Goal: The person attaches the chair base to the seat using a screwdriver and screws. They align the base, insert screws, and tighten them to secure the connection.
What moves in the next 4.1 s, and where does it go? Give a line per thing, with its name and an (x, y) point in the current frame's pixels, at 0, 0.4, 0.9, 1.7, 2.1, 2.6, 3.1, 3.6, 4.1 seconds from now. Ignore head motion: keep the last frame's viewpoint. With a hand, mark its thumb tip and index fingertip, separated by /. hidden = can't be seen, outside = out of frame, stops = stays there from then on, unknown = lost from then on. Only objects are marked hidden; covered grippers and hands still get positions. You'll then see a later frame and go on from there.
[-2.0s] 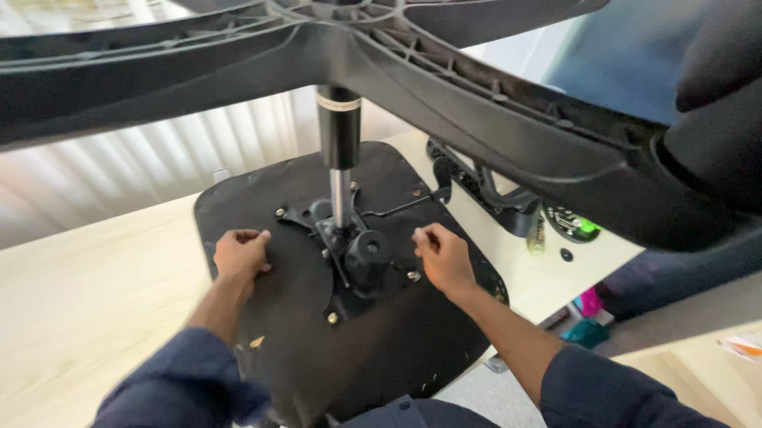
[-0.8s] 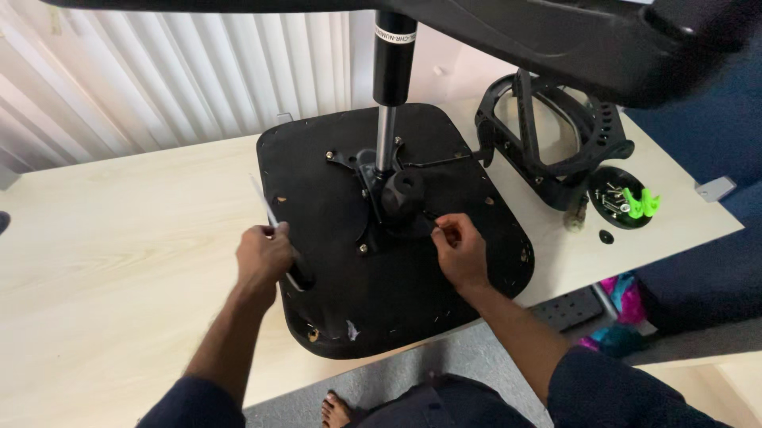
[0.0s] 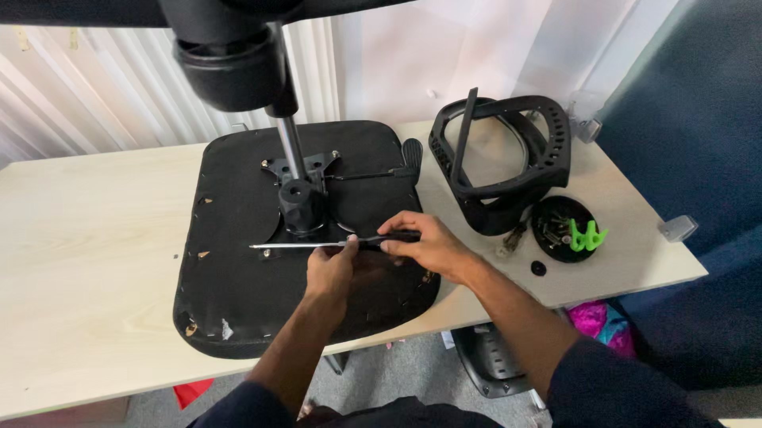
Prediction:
black-handled screwdriver: (345, 244) (394, 195) (397, 168) (381, 145) (374, 149) (370, 152) (355, 147) (354, 154) (359, 150)
small silver screw: (355, 238) (355, 238) (355, 238) (360, 232) (365, 220) (364, 223) (362, 216) stops
left hand: (350, 236)/(355, 246) (343, 243)/(330, 241) (358, 235)/(351, 232) (360, 229)/(357, 226) (359, 229)/(356, 226) (355, 235)/(352, 229) (356, 229)/(349, 227) (359, 225)/(351, 219) (360, 225)/(353, 221)
right hand: (384, 247)/(380, 234) (417, 190)/(421, 176) (408, 165)/(410, 149) (370, 140)/(366, 109) (360, 143)/(360, 114) (353, 149)/(363, 123) (350, 148)/(336, 122) (343, 152)/(340, 125) (350, 145)/(349, 118)

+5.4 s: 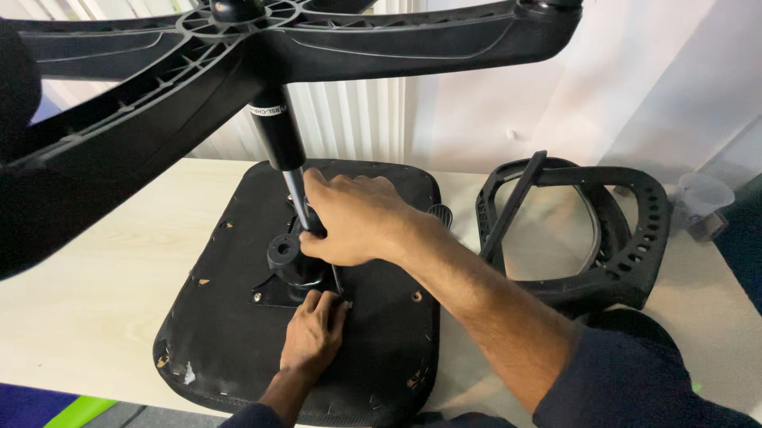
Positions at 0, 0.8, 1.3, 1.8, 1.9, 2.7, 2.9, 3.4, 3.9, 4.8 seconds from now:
right hand: (309, 238)/(328, 200) (325, 246)/(324, 209) (331, 240)/(335, 197) (329, 247)/(332, 208) (325, 243)/(337, 206) (337, 249)/(330, 208) (333, 243)/(331, 205) (317, 246)/(322, 213) (331, 253)/(318, 218) (318, 255)/(333, 214)

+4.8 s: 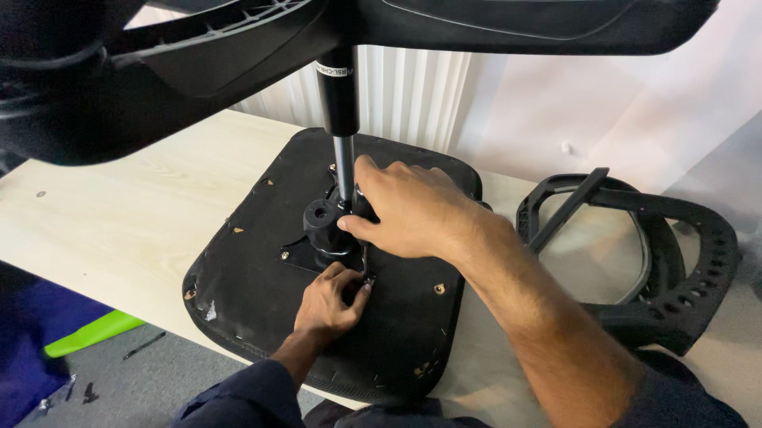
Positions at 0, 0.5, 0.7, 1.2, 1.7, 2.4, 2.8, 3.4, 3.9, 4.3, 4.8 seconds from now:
right hand: (354, 226)/(376, 190) (364, 210)/(370, 180) (365, 209)/(386, 181) (382, 225)/(389, 179) (357, 213)/(394, 187) (356, 209)/(380, 185) (369, 218)/(370, 175) (353, 215)/(368, 179) (362, 211)/(387, 188) (357, 217)/(386, 176) (355, 210)/(389, 195)

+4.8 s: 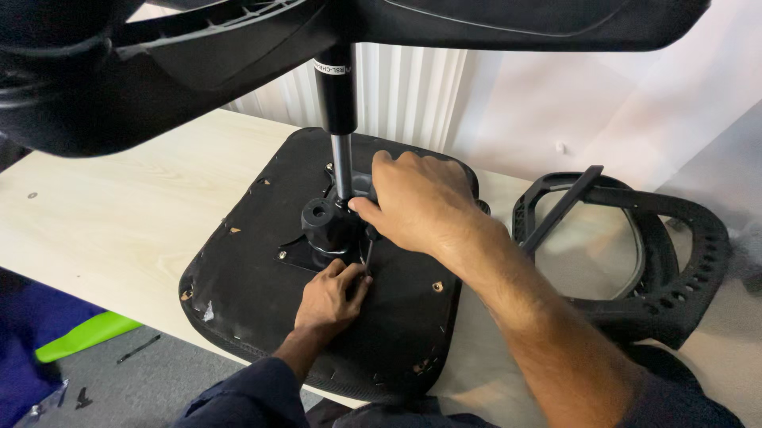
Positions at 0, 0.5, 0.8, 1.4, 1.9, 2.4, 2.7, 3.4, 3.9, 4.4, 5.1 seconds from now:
black-handled screwdriver: (373, 224) (382, 224) (376, 223) (374, 224) (373, 224) (365, 223) (365, 225) (370, 223) (385, 226) (366, 223) (358, 231)
right hand: (359, 206)/(393, 191) (369, 211)/(407, 186) (371, 213)/(380, 168) (366, 218)/(378, 174) (355, 211)/(387, 183) (363, 221)/(368, 179) (353, 213)/(374, 189) (369, 212)/(372, 175) (362, 205)/(413, 207) (369, 230)/(363, 184) (331, 215)/(368, 203)

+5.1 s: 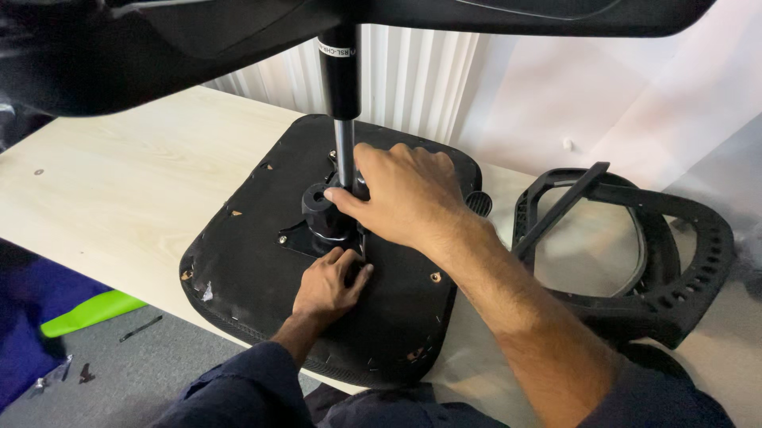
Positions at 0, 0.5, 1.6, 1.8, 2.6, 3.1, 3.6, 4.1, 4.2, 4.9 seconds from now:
black-handled screwdriver: (361, 215) (350, 220) (348, 225) (347, 222) (386, 211) (369, 205) (382, 213) (354, 220) (351, 220) (356, 216)
right hand: (334, 198)/(371, 188) (332, 206)/(313, 199) (325, 202)/(304, 193) (327, 211)/(315, 191) (378, 144)/(381, 176) (356, 163)/(352, 152) (353, 158)/(355, 172) (328, 185)/(331, 195) (330, 190)/(328, 190) (323, 177)/(351, 191)

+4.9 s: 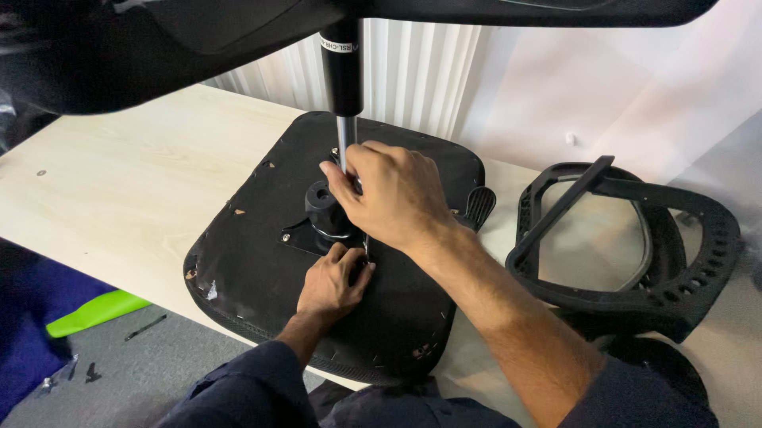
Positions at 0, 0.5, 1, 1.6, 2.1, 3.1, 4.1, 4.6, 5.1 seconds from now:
black-handled screwdriver: (362, 212) (354, 207) (360, 207) (357, 216) (361, 209) (383, 200) (364, 204) (357, 209) (370, 195)
right hand: (328, 173)/(356, 186) (323, 180)/(334, 170) (339, 169)/(343, 153) (313, 198)/(340, 191) (329, 168)/(347, 176) (376, 137)/(370, 160) (331, 173)/(346, 169) (324, 176)/(326, 174) (339, 131)/(347, 159)

